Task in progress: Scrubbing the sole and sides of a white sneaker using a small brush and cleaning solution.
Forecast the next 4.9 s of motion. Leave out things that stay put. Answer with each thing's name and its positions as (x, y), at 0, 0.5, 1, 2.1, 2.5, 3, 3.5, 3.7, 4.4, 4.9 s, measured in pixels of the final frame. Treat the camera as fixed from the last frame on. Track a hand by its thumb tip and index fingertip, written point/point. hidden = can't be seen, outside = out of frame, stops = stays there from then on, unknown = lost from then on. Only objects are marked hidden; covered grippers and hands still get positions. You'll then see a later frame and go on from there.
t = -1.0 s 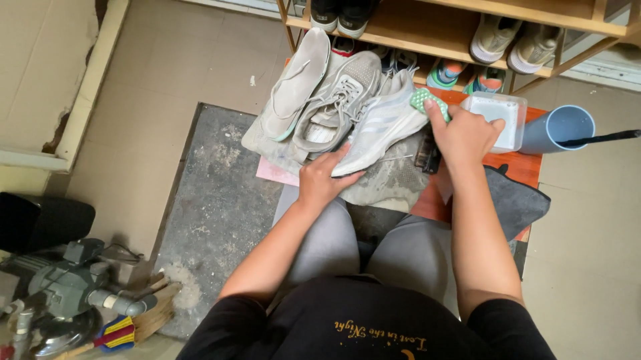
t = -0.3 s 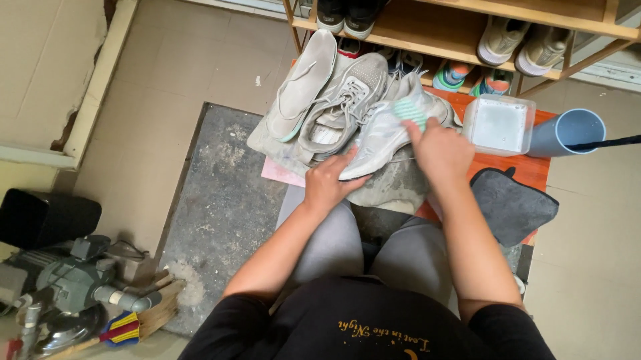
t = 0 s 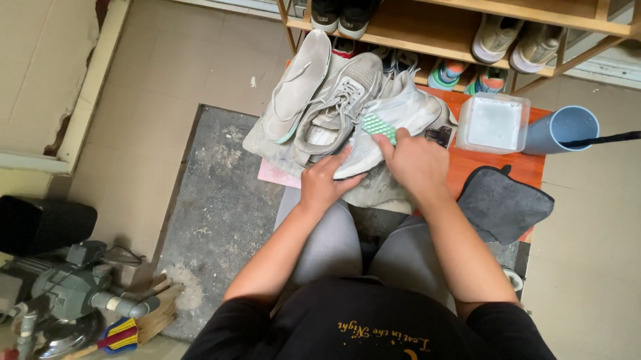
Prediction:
small green scrub brush: (381, 128) (407, 109) (420, 100) (405, 107) (404, 101) (386, 115) (366, 138) (389, 110) (405, 109) (415, 109)
left hand: (362, 175)/(349, 149) (362, 176)/(350, 150) (362, 177)/(351, 151) (363, 176)/(351, 150) (363, 176)/(350, 150) (363, 177)/(351, 151) (362, 177)/(349, 153) (364, 176)/(348, 151) (364, 179)/(346, 161) (363, 180)/(345, 162)
right hand: (378, 136)/(402, 145) (403, 117)/(425, 131) (413, 109)/(436, 121) (401, 115)/(424, 125) (401, 108)/(424, 119) (384, 121)/(408, 131) (364, 142)/(389, 147) (387, 114)/(413, 123) (400, 114)/(424, 126) (410, 119)/(432, 129)

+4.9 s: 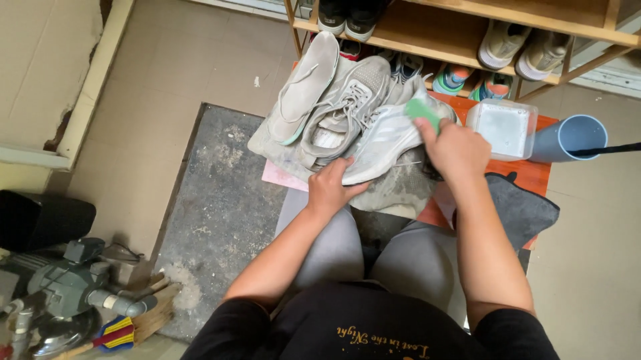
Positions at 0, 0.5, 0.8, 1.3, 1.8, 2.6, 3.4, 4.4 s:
small green scrub brush: (423, 114) (383, 150) (426, 118) (383, 157) (385, 157) (377, 170) (379, 158) (422, 145)
left hand: (368, 184)/(350, 166) (366, 179)/(347, 163) (366, 179)/(347, 163) (366, 178)/(346, 161) (365, 176)/(346, 161) (365, 177)/(345, 160) (368, 171)/(345, 159) (368, 171)/(347, 155)
right hand: (418, 124)/(439, 134) (384, 155)/(399, 161) (420, 126)/(437, 141) (382, 164)/(396, 167) (382, 164)/(397, 170) (375, 174)/(392, 177) (376, 155)/(392, 163) (427, 170)/(443, 143)

